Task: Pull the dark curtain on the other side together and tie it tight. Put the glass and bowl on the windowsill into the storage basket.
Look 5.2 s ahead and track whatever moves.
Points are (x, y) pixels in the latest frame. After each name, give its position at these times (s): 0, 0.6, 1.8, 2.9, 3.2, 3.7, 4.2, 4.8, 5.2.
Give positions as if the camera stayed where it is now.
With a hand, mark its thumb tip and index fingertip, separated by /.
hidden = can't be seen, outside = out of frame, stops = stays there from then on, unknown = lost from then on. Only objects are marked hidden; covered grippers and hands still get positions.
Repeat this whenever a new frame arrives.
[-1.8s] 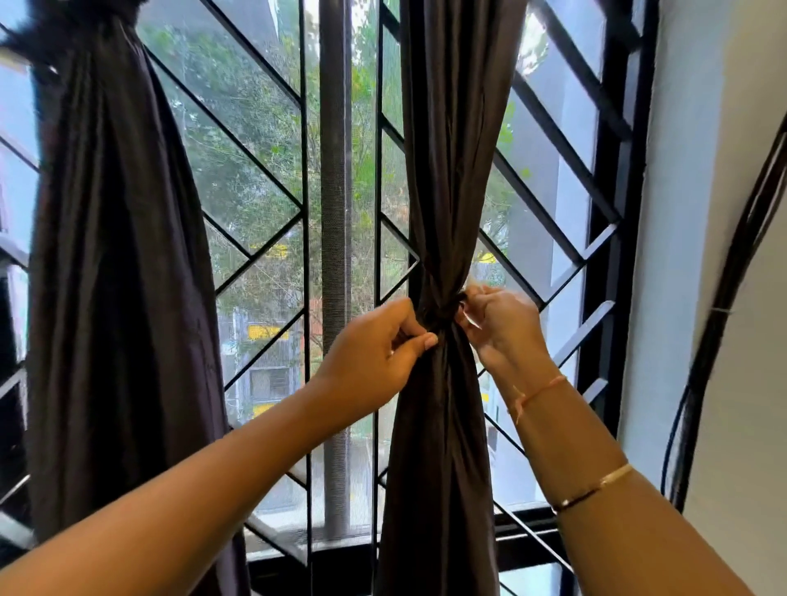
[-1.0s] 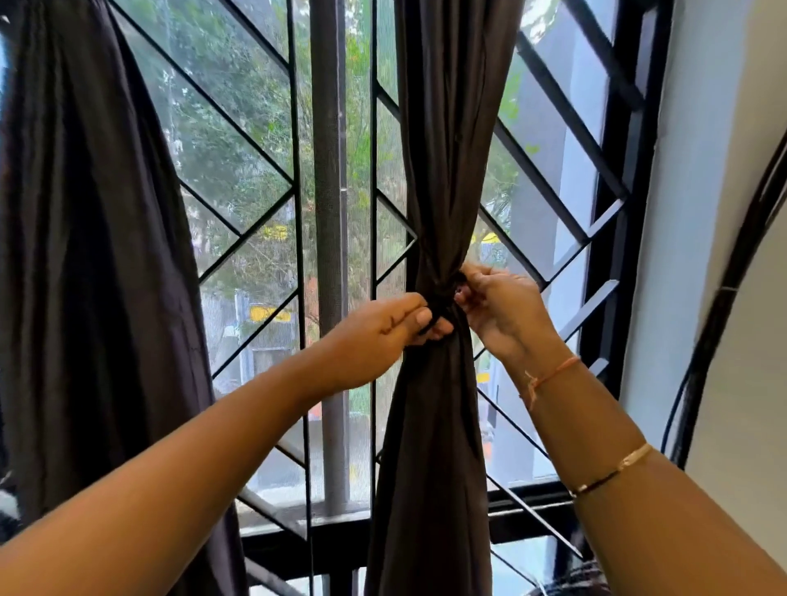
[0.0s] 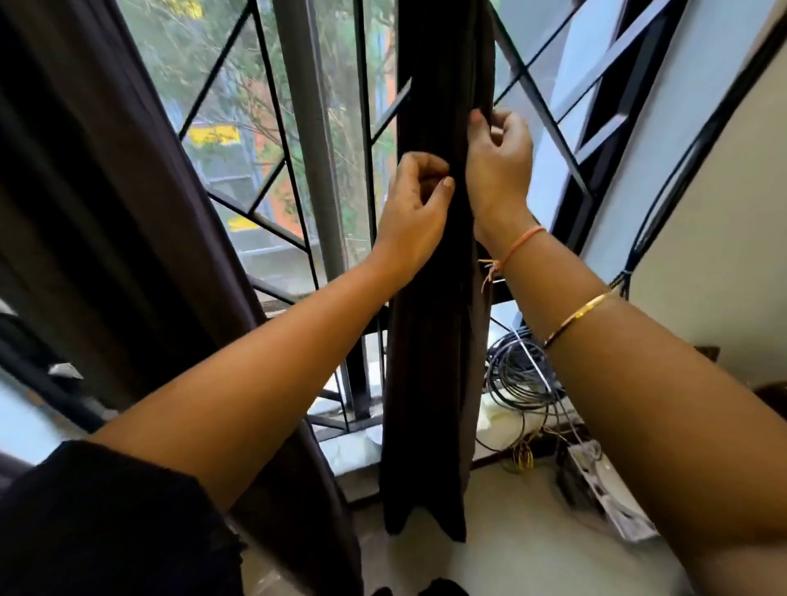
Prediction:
dark brown curtain: (440, 258) (446, 275) (440, 405) stops
dark brown curtain: (135, 258) (135, 258) (254, 299) (431, 513) stops
clear cut drinking glass: hidden hidden hidden (156, 489) (167, 488) (167, 496) (160, 534) outside outside
left hand: (447, 184)/(445, 173) (418, 313)/(423, 302) (161, 549)/(163, 541) (137, 506)/(142, 476) (154, 496)/(153, 469) (147, 507)/(151, 471) (142, 567)/(134, 525) outside/(219, 568) outside
right hand: (478, 114)/(476, 119) (470, 268)/(494, 247) (210, 528)/(192, 541) (168, 514)/(198, 483) (156, 511)/(182, 488) (155, 514)/(181, 495) (155, 562)/(187, 509) outside/(266, 585) outside

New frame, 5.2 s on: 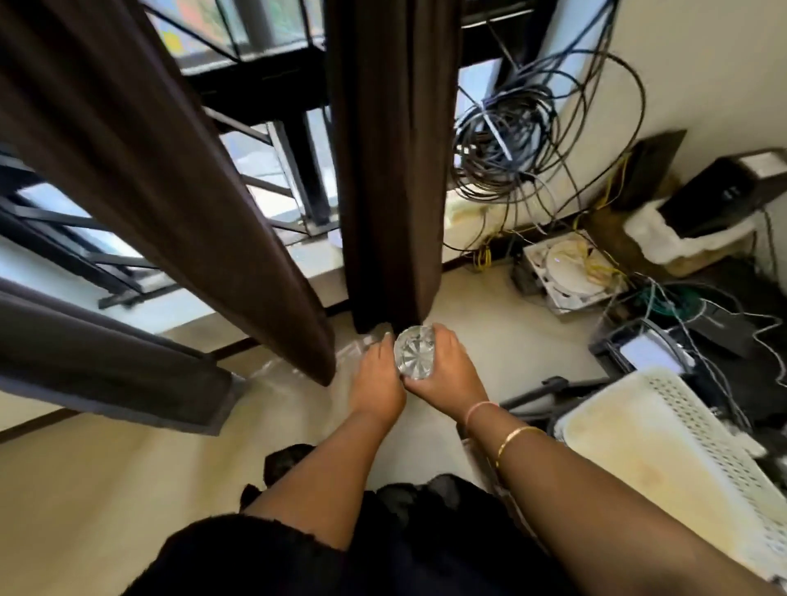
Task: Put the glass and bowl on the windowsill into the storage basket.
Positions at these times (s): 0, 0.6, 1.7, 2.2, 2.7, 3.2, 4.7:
clear cut drinking glass: (416, 353) (637, 414) (630, 446) (619, 448) hidden hidden hidden
left hand: (397, 362)/(388, 329) (577, 425)/(568, 390) (575, 431)/(589, 406) (568, 436)/(582, 407) (542, 409)/(545, 377) (302, 349)/(311, 329) (192, 276)/(182, 258)
right hand: (399, 372)/(422, 334) (599, 428)/(641, 395) (602, 457)/(636, 434) (589, 461)/(628, 432) (594, 413)/(613, 385) (318, 340)/(315, 300) (224, 286)/(255, 265)

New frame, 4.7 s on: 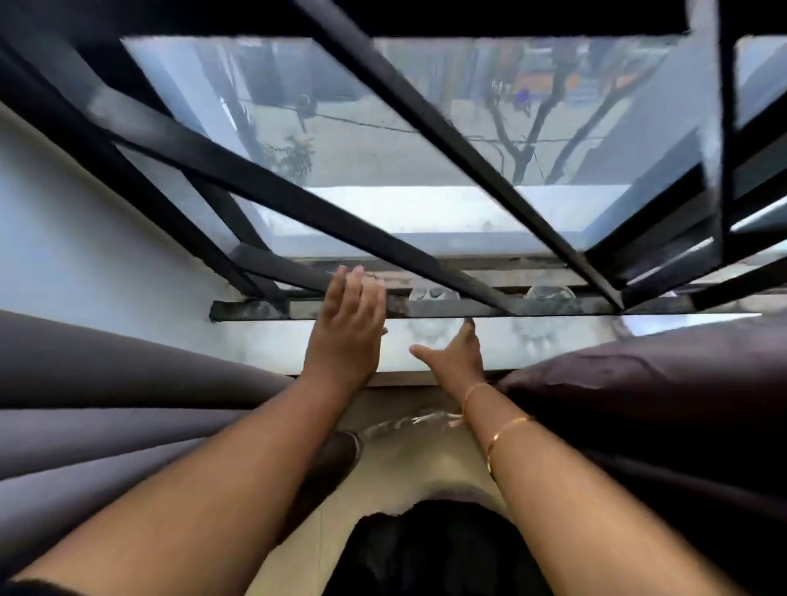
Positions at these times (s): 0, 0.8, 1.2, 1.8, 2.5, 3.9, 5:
clear cut drinking glass: (434, 312) (432, 348) (421, 462) hidden hidden outside hidden
left hand: (378, 326)/(370, 282) (367, 317)/(376, 275) (345, 495)/(348, 421) unknown
right hand: (410, 346)/(464, 317) (405, 365)/(450, 344) (390, 497)/(426, 427) unknown

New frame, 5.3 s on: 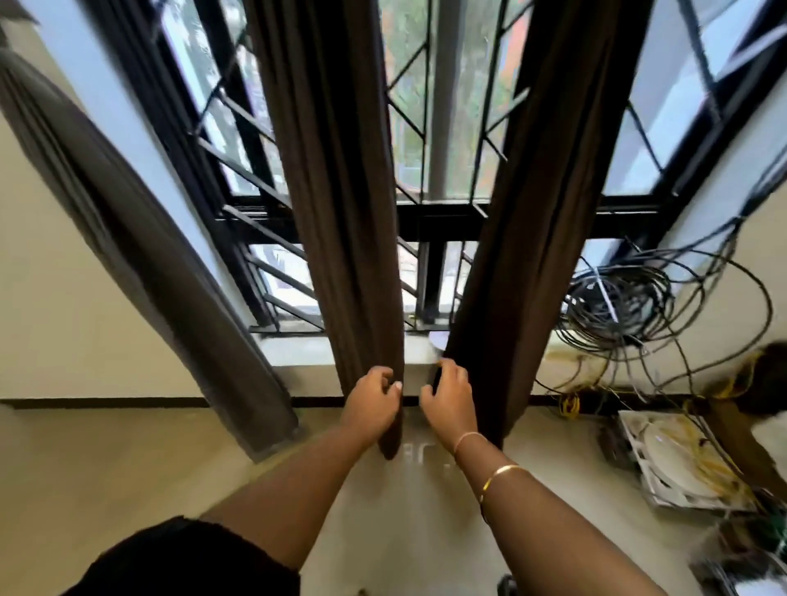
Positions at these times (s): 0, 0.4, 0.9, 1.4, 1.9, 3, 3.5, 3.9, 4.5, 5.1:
dark brown curtain: (338, 209) (338, 191) (274, 201) (297, 298) (314, 305) (293, 310) (479, 481) stops
clear cut drinking glass: hidden hidden hidden (389, 328) (389, 328) (397, 372) (460, 440) outside outside outside
left hand: (398, 382)/(391, 372) (369, 315)/(374, 313) (362, 290)/(370, 279) (362, 333)/(362, 323) (367, 323)/(368, 323) (365, 372)/(357, 349) (418, 447)/(426, 412) outside/(554, 553) outside outside
right hand: (426, 386)/(436, 364) (383, 333)/(395, 307) unknown

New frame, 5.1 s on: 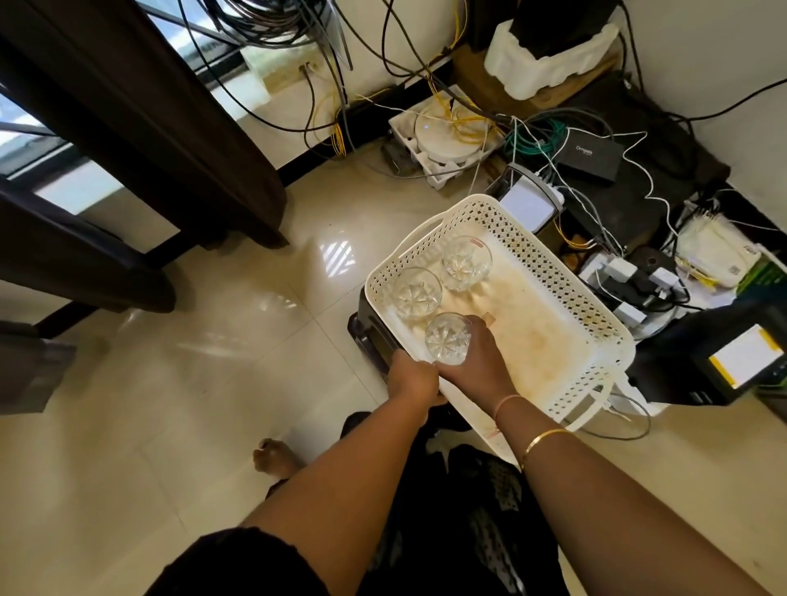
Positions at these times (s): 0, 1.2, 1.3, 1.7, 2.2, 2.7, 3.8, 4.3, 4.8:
dark brown curtain: (74, 252) (74, 252) (74, 252) (74, 252) outside outside outside outside outside
small white bowl: (113, 132) (113, 132) (113, 132) (113, 132) (113, 132) (113, 132) (114, 158) (57, 180) (101, 203)
left hand: (426, 365)/(422, 357) (339, 314)/(325, 302) (301, 297)/(288, 279) (92, 234)/(81, 209) (11, 169)/outside (41, 144)/(11, 136) (54, 169)/(25, 145) outside (52, 264)/(29, 208)
right hand: (430, 365)/(459, 318) (389, 307)/(402, 264) (345, 288)/(347, 247) (120, 224)/(106, 185) (14, 143)/(5, 117) (94, 148)/(124, 125) (98, 178)/(118, 136) (39, 212)/(60, 148) (68, 244)/(124, 163)

